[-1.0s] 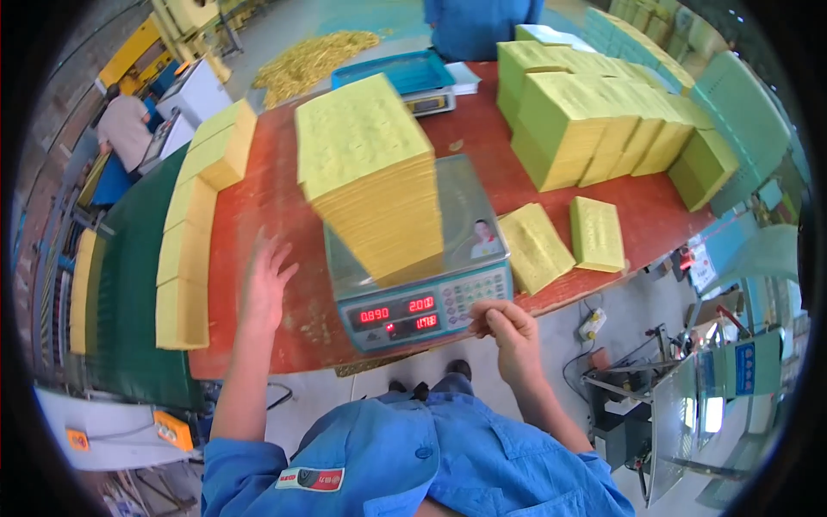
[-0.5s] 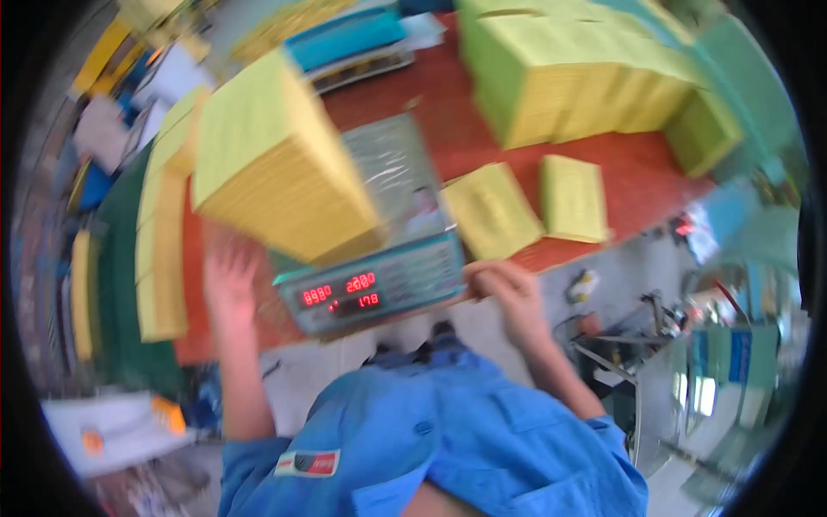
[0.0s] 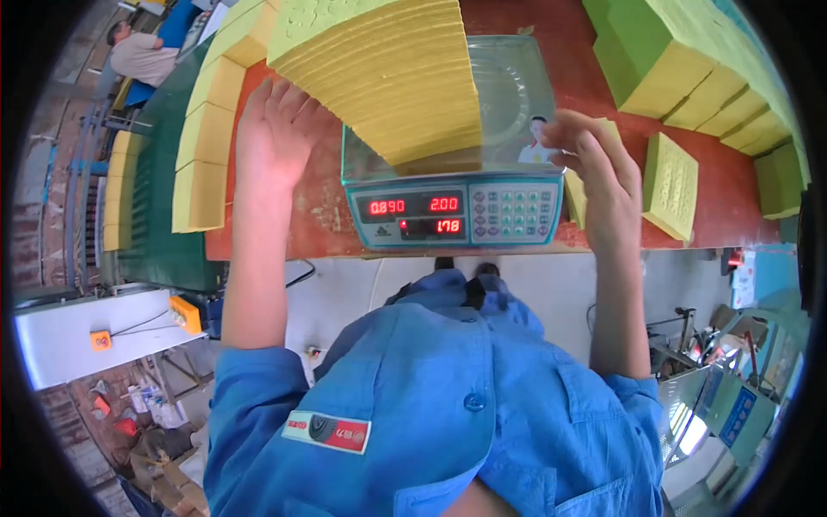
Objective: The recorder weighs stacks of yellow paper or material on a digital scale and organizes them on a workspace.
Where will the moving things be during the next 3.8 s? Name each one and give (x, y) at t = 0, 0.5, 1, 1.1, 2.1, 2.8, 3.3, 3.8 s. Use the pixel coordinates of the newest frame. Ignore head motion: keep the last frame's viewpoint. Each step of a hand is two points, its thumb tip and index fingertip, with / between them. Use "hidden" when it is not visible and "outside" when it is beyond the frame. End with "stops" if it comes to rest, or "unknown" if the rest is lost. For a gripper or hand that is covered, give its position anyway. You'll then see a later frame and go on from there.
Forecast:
thin bunch of embossed yellow paper sheets: (673, 185) (673, 185) (673, 185) (673, 185) (683, 189) (704, 195) (665, 229) outside
left hand: (271, 85)/(295, 79) (305, 45)/(343, 42) (160, 267)/(155, 145) (429, 388)/(508, 320) (659, 224)/(663, 211) (672, 266)/(676, 257) (630, 227)/(626, 230) outside
right hand: (584, 138)/(560, 122) (519, 81)/(501, 73) (570, 207)/(552, 188) (577, 232)/(561, 216) (659, 288)/(649, 280) (679, 265)/(669, 250) (670, 274)/(671, 248) outside

